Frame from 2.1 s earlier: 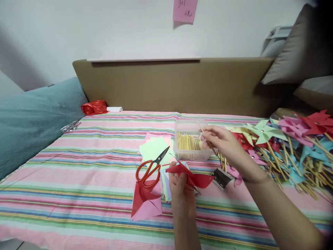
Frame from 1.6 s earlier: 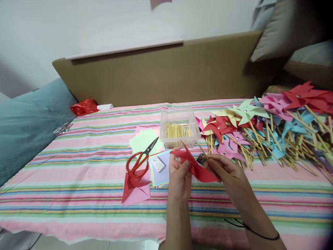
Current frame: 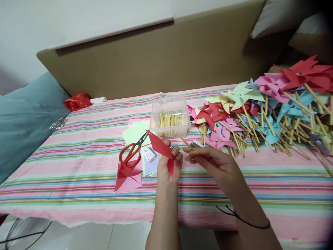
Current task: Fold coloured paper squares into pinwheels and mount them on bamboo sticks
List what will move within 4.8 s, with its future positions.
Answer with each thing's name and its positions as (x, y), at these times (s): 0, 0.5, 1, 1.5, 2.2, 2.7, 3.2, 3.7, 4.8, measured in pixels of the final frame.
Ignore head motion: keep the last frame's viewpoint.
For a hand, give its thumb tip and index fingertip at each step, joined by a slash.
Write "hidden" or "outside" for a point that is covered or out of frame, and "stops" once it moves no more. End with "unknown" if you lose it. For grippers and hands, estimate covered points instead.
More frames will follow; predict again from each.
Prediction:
red paper pinwheel: (165, 151) (164, 150) (164, 149) (162, 151) (175, 154) (178, 154) (179, 155) (174, 140) (183, 134)
bamboo stick: (194, 149) (188, 157) (187, 156) (188, 157) (190, 154) (192, 155) (190, 157) (189, 158) (196, 152)
left hand: (173, 145)/(158, 132) (173, 146)/(156, 133) (173, 148)/(158, 135) (171, 147)/(155, 135) (176, 147)/(159, 132) (175, 147)/(161, 133) (175, 148)/(161, 132) (175, 141)/(156, 139) (177, 139)/(167, 137)
right hand: (195, 160)/(192, 153) (192, 162)/(187, 155) (193, 162)/(187, 154) (194, 162)/(187, 154) (198, 161)/(193, 155) (199, 163)/(192, 157) (197, 163)/(190, 159) (194, 163)/(191, 164) (198, 160)/(197, 163)

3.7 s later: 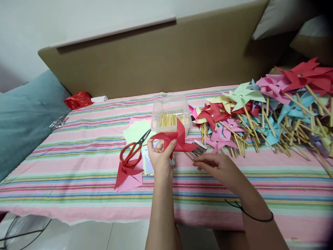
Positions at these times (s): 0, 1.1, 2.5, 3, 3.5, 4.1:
red paper pinwheel: (176, 140) (185, 133) (187, 128) (175, 123) outside (307, 155)
bamboo stick: (190, 157) (197, 152) (197, 147) (189, 142) outside (324, 182)
left hand: (177, 140)/(158, 139) (178, 138)/(169, 137) (189, 141)/(184, 143) (195, 140)/(193, 140) (207, 142)/(201, 141) (204, 142)/(198, 140)
right hand: (195, 162)/(192, 163) (199, 159)/(198, 162) (199, 155)/(198, 157) (194, 151)/(192, 153) outside outside

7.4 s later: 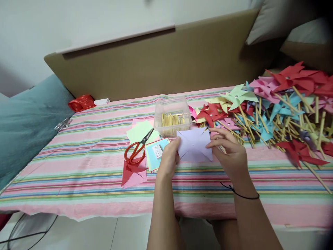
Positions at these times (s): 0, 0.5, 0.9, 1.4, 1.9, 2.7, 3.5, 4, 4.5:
lavender paper square: (195, 145) (198, 147) (198, 147) (196, 147) (194, 145) (196, 148) (197, 153) (199, 157) (197, 154)
left hand: (180, 136)/(188, 141) (198, 146)/(194, 146) (195, 146)/(194, 147) (195, 145)/(193, 142) (195, 146)/(188, 141) (193, 144)/(188, 141) (191, 139)/(193, 144) (201, 153)/(195, 144) (197, 148)/(189, 145)
right hand: (212, 144)/(207, 148) (208, 139)/(208, 137) (207, 141)/(205, 139) (201, 145)/(200, 140) (202, 141)/(204, 134) (199, 146)/(206, 135) (198, 147)/(204, 136) stops

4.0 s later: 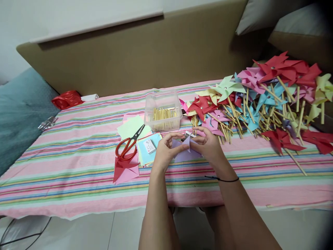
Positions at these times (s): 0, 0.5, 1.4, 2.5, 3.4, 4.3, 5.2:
lavender paper square: (187, 149) (185, 147) (184, 146) (185, 145) (188, 142) (187, 141) (179, 135)
left hand: (189, 145)/(184, 137) (186, 141)/(179, 139) (187, 141)/(178, 139) (186, 142)/(175, 136) (183, 142)/(181, 145) (183, 141)/(182, 140) (174, 139)/(168, 126)
right hand: (186, 142)/(192, 130) (187, 142)/(193, 131) (186, 144)/(191, 130) (186, 142)/(194, 129) (190, 140)/(198, 130) (192, 133)/(199, 128) (200, 127)/(200, 126)

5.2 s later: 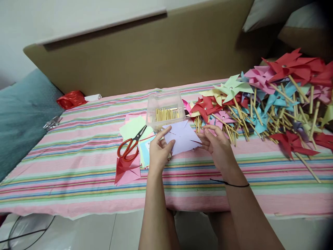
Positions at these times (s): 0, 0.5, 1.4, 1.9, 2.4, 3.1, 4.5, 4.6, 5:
lavender paper square: (182, 138) (185, 141) (189, 146) (185, 141) (185, 141) (187, 150) (179, 143) stops
left hand: (177, 141)/(171, 127) (176, 138)/(167, 130) (190, 145)/(175, 139) (184, 140)/(170, 136) (184, 139)/(169, 136) (188, 149)/(174, 140) (180, 139)/(164, 137) stops
right hand: (204, 130)/(204, 128) (192, 138)/(200, 130) (189, 140)/(201, 124) (187, 140)/(199, 127) (187, 141)/(198, 126) (193, 134)/(197, 127) (186, 140)/(183, 138) (186, 141)/(182, 138) (186, 143)/(180, 137)

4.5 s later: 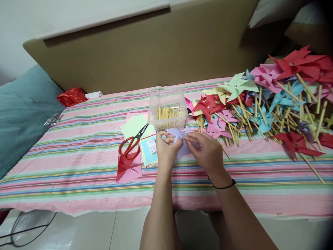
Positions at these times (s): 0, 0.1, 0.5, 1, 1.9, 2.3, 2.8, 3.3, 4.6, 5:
lavender paper square: (182, 142) (182, 142) (179, 141) (188, 144) (172, 136) (177, 137) (185, 144) stops
left hand: (183, 138)/(167, 135) (183, 137)/(167, 134) (181, 136)/(165, 134) (189, 143)/(173, 136) (170, 134)/(154, 134) (174, 135)/(158, 134) (185, 142)/(170, 136) stops
right hand: (189, 139)/(186, 137) (189, 139)/(185, 136) (189, 142)/(183, 136) (193, 141)/(201, 126) (200, 145)/(198, 131) (191, 144)/(194, 132) (188, 141)/(193, 129) (188, 140)/(199, 128) stops

